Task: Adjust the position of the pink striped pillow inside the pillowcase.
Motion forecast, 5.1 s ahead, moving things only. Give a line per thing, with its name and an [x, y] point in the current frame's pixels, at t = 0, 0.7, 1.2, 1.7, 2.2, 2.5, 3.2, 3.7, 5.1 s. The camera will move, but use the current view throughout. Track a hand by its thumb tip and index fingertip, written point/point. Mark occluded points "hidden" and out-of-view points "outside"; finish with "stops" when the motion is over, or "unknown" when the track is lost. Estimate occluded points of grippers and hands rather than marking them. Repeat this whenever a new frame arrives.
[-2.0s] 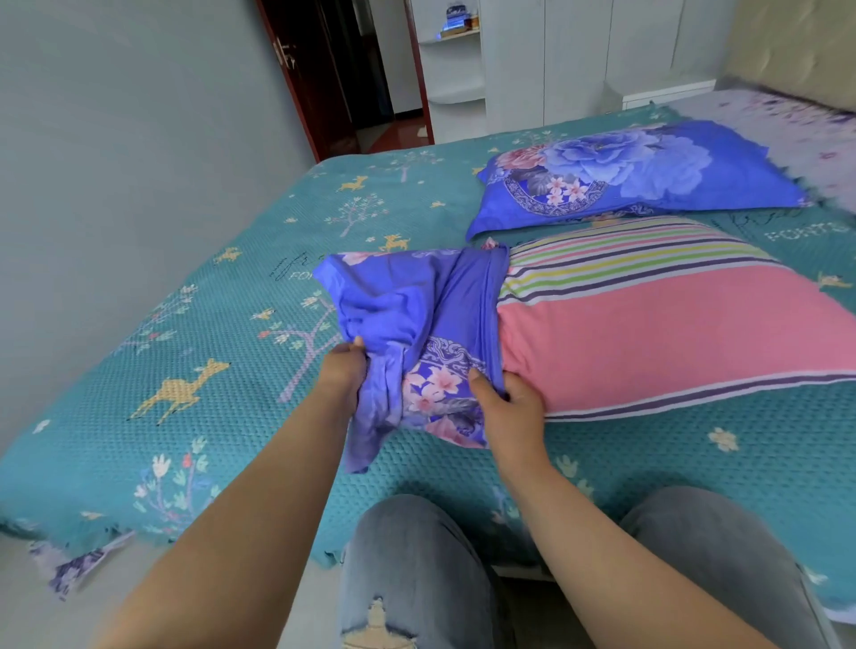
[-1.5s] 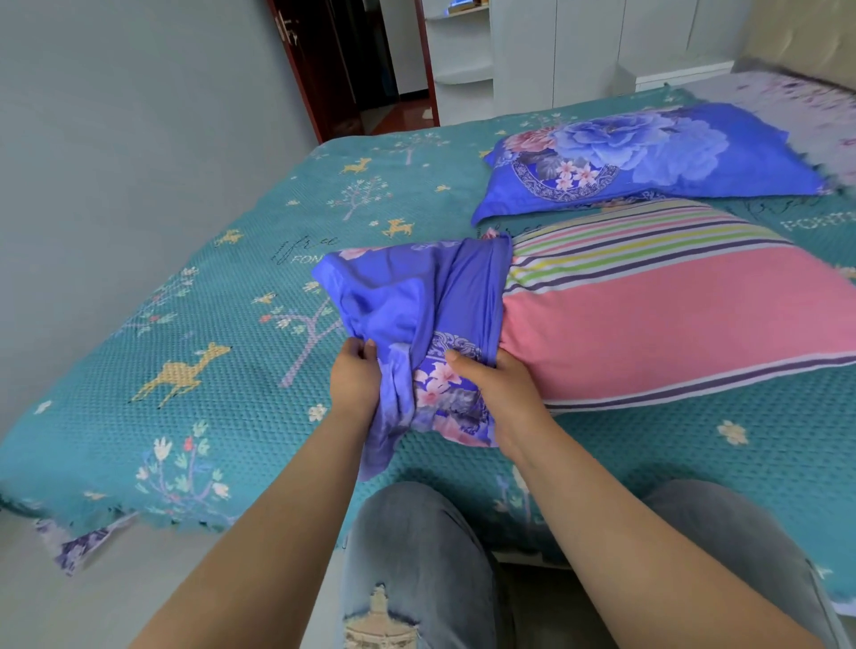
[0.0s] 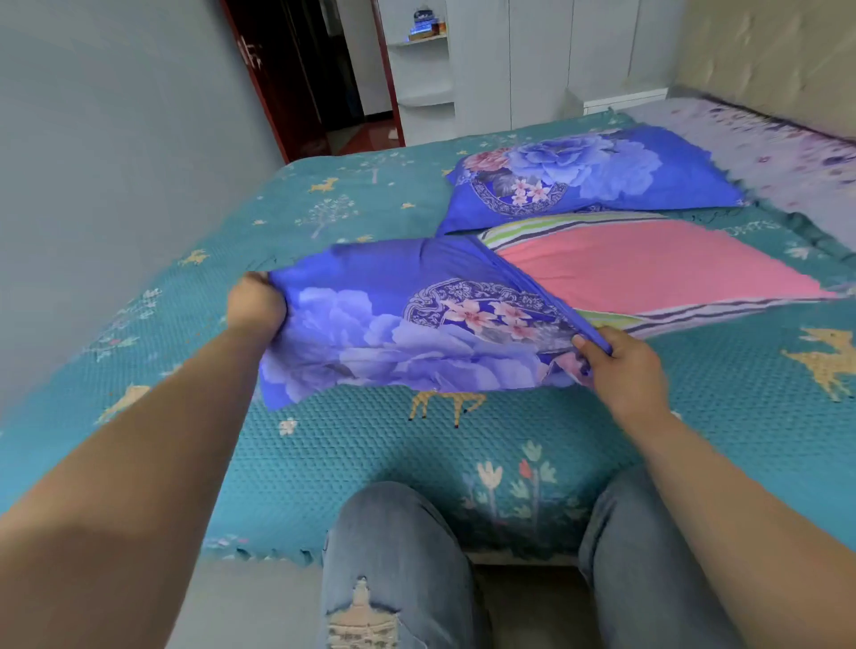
pink striped pillow: [635, 272] [636, 297] [635, 298] [648, 301] [640, 301] [642, 303] [613, 264] [623, 277] [681, 309]
blue floral pillowcase: [428, 318] [421, 363] [436, 372] [437, 382] [425, 384] [424, 381] [442, 379] [434, 387] [439, 344]
left hand: [263, 290]/[268, 291] [301, 354]/[301, 362] [418, 318]/[394, 311] [396, 336]/[376, 342] [348, 337]/[336, 348] [359, 281]/[356, 291] [360, 331]/[360, 306] [336, 280]/[338, 296] [250, 236]/[283, 263]
right hand: [577, 337]/[580, 359] [481, 291]/[496, 278] [501, 299]/[513, 284] [496, 307]/[520, 311] [493, 302]/[513, 305] [496, 312]/[507, 305] [415, 282]/[450, 264] [452, 277]/[481, 269] [562, 172]/[606, 196]

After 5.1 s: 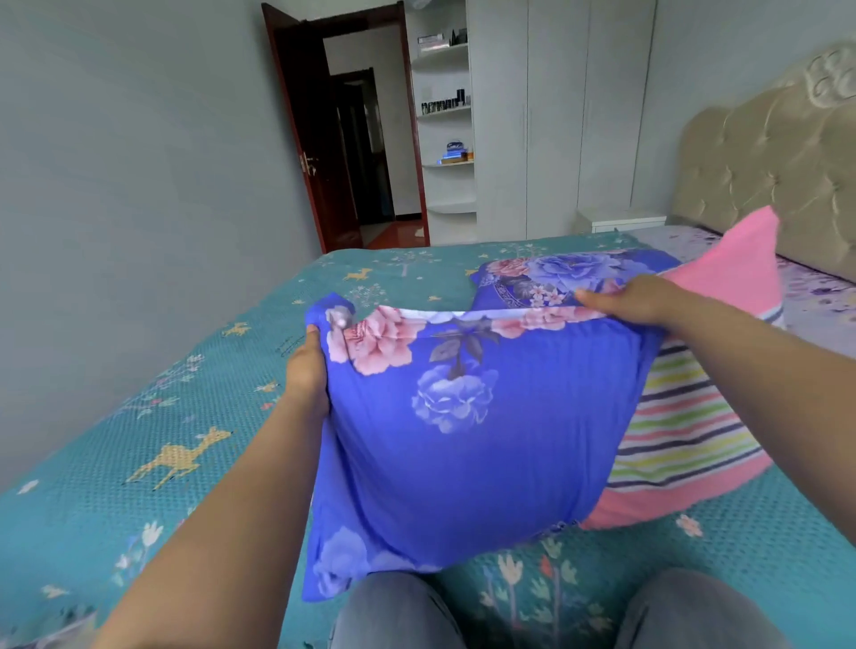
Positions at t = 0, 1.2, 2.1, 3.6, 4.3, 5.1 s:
pink striped pillow: [682, 415] [614, 402] [609, 382] [609, 418] [622, 428] [645, 411]
blue floral pillowcase: [468, 428] [439, 420] [429, 415] [426, 405] [429, 425] [449, 394]
left hand: [319, 322]/[340, 346] [339, 334]/[330, 350] [403, 428]/[392, 428] [476, 422]/[469, 433] [341, 476]/[322, 491] [363, 355]/[356, 366]
right hand: [577, 295]/[614, 314] [536, 307]/[568, 286] [507, 410]/[528, 417] [466, 465]/[461, 428] [513, 447]/[518, 480] [515, 453]/[531, 449]

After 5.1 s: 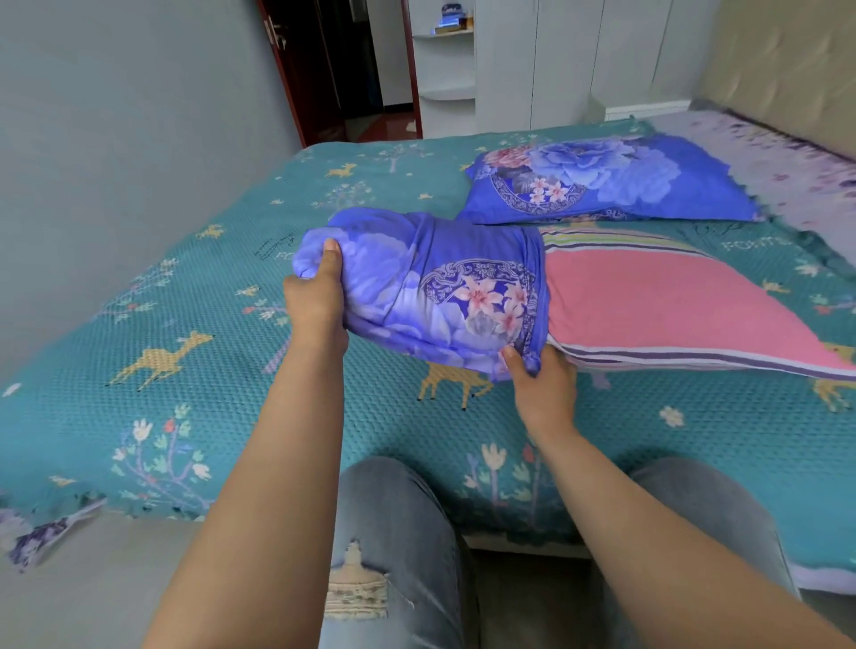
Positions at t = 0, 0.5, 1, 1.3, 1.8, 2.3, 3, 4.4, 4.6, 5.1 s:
pink striped pillow: [649, 301] [653, 297] [700, 309] [754, 347] [712, 316] [714, 350] [705, 310] [662, 412] [659, 381] [723, 154]
blue floral pillowcase: [435, 288] [413, 321] [438, 327] [448, 363] [445, 351] [460, 370] [466, 372] [480, 389] [476, 372] [437, 175]
left hand: [335, 243]/[330, 257] [314, 302]/[302, 324] [292, 302]/[272, 313] [291, 341]/[257, 340] [401, 287]/[379, 276] [346, 324]/[324, 343] [391, 281]/[371, 276] [454, 290]/[429, 267] [440, 294]/[429, 230] [369, 132]/[374, 135]
right hand: [503, 348]/[521, 345] [490, 324]/[506, 330] [599, 324]/[613, 344] [530, 288]/[575, 298] [540, 270]/[551, 268] [583, 295]/[602, 300] [543, 268]/[569, 261] [561, 277]/[565, 284] [563, 212]/[564, 228] [619, 56]/[602, 74]

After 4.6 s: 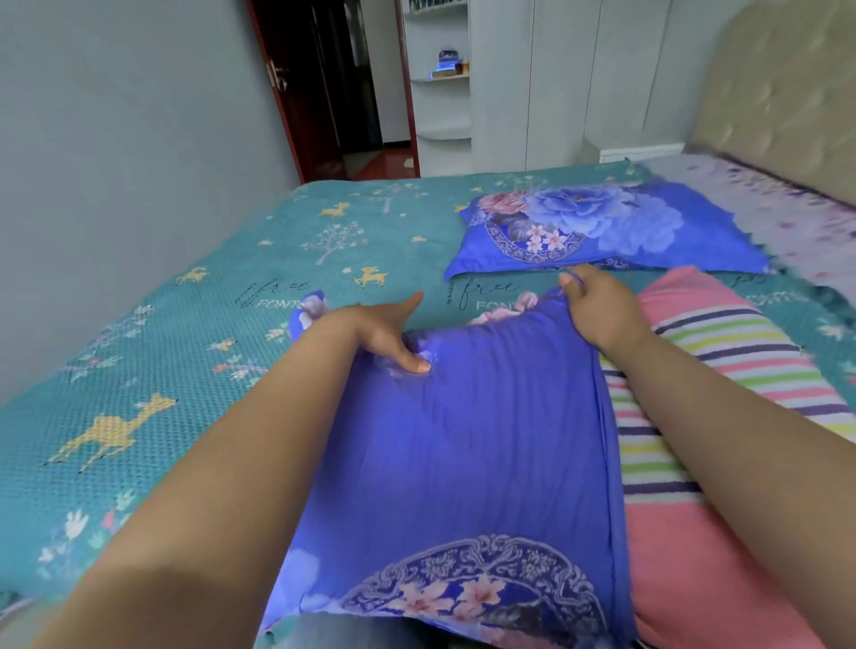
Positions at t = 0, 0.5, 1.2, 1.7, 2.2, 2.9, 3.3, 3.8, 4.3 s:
pink striped pillow: [689, 488] [776, 242] [727, 455] [710, 453] [716, 449] [713, 459] [734, 462] [655, 335] [659, 341]
blue floral pillowcase: [468, 462] [416, 250] [449, 387] [463, 407] [443, 414] [456, 428] [441, 426] [438, 409] [461, 425]
left hand: [426, 369]/[415, 291] [337, 197]/[343, 200] [422, 420]/[408, 389] [529, 364]/[518, 381] [520, 363]/[507, 374] [480, 381]/[468, 386] [388, 394]/[380, 396] [389, 336]/[321, 323] [358, 342]/[347, 340]
right hand: [566, 277]/[567, 293] [639, 122]/[616, 139] [546, 371]/[589, 344] [548, 417]/[579, 397] [560, 416]/[570, 389] [581, 407]/[578, 386] [509, 356]/[517, 350] [436, 326]/[468, 323] [458, 343]/[475, 345]

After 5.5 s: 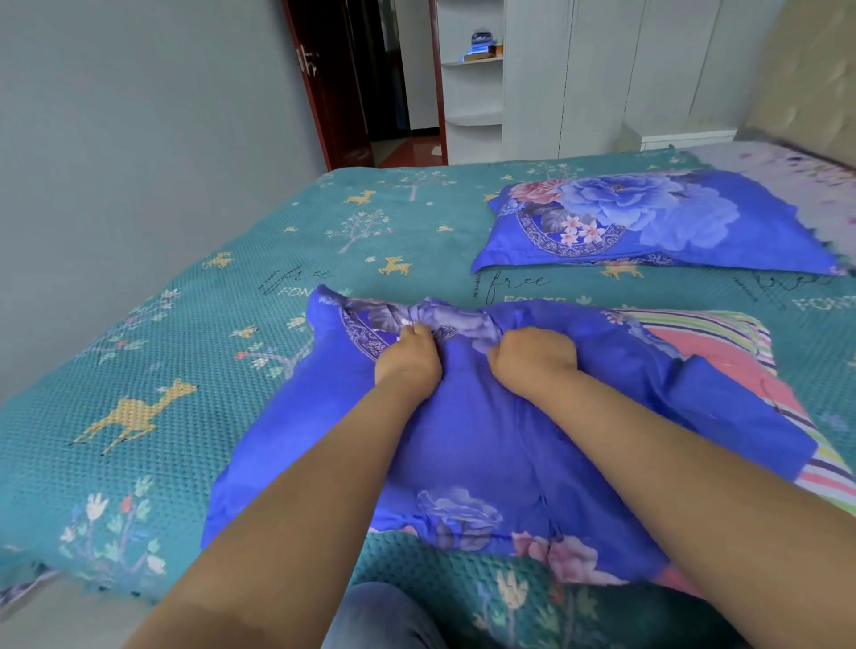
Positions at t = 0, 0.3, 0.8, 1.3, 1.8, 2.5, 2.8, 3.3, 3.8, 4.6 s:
pink striped pillow: [729, 361] [712, 341] [745, 571] [728, 583] [809, 452] [822, 506] [739, 524] [797, 360] [796, 350] outside
blue floral pillowcase: [488, 435] [480, 420] [517, 393] [526, 390] [530, 391] [487, 402] [475, 406] [531, 428] [539, 421] [567, 355]
left hand: [424, 346]/[416, 332] [439, 326]/[417, 314] [457, 279]/[440, 274] [466, 328]/[428, 298] [464, 478]/[475, 373] [477, 446]/[476, 418] [553, 413]/[539, 392] [556, 400]/[534, 362] [602, 411]/[552, 376] [527, 344]/[533, 343]
right hand: [486, 337]/[508, 339] [524, 312]/[569, 268] [673, 300]/[682, 310] [671, 320]/[728, 328] [626, 420]/[719, 390] [656, 350]/[672, 379] [705, 365]/[719, 367] outside [803, 393]/[814, 390] [760, 377]/[763, 386]

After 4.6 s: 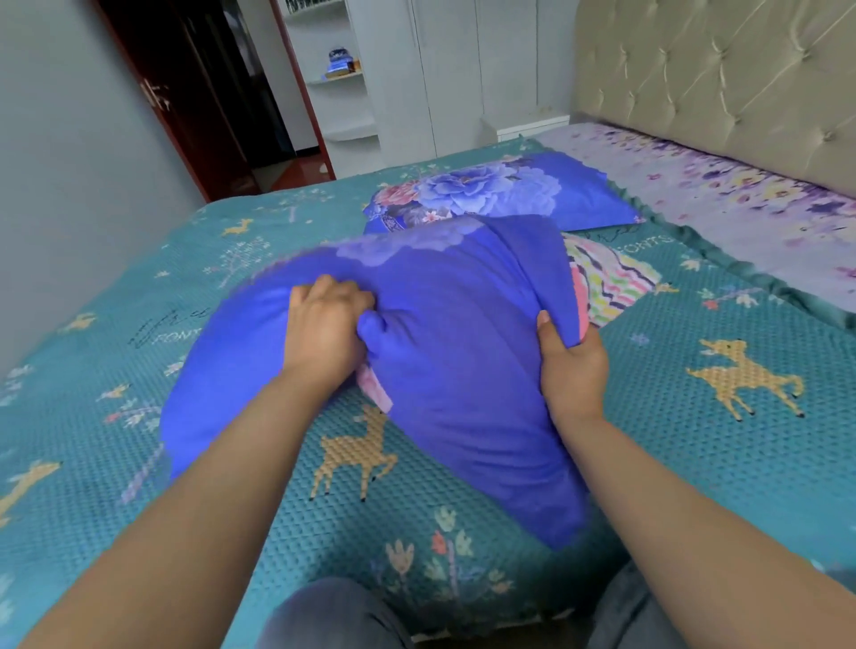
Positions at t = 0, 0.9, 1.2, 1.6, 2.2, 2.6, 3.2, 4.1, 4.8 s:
pink striped pillow: [602, 281] [371, 423] [362, 409] [362, 412] [351, 424] [388, 438] [320, 471] [343, 484] [359, 453]
blue floral pillowcase: [395, 335] [327, 316] [316, 300] [297, 304] [279, 323] [299, 331] [371, 327] [339, 344] [305, 357]
left hand: [357, 333]/[360, 330] [308, 383]/[312, 359] [291, 335]/[291, 346] [350, 353]/[299, 329] [313, 350]/[313, 365] [374, 400]/[335, 373] [395, 417]/[402, 363] [229, 500]/[250, 491] [235, 528]/[228, 504]
right hand: [543, 316]/[553, 322] [382, 382]/[389, 367] [373, 368]/[374, 307] [363, 321]/[350, 311] [348, 350]/[346, 313] [418, 354]/[412, 350] [423, 492]/[463, 472] [441, 449]/[403, 392] [444, 393]/[427, 370]

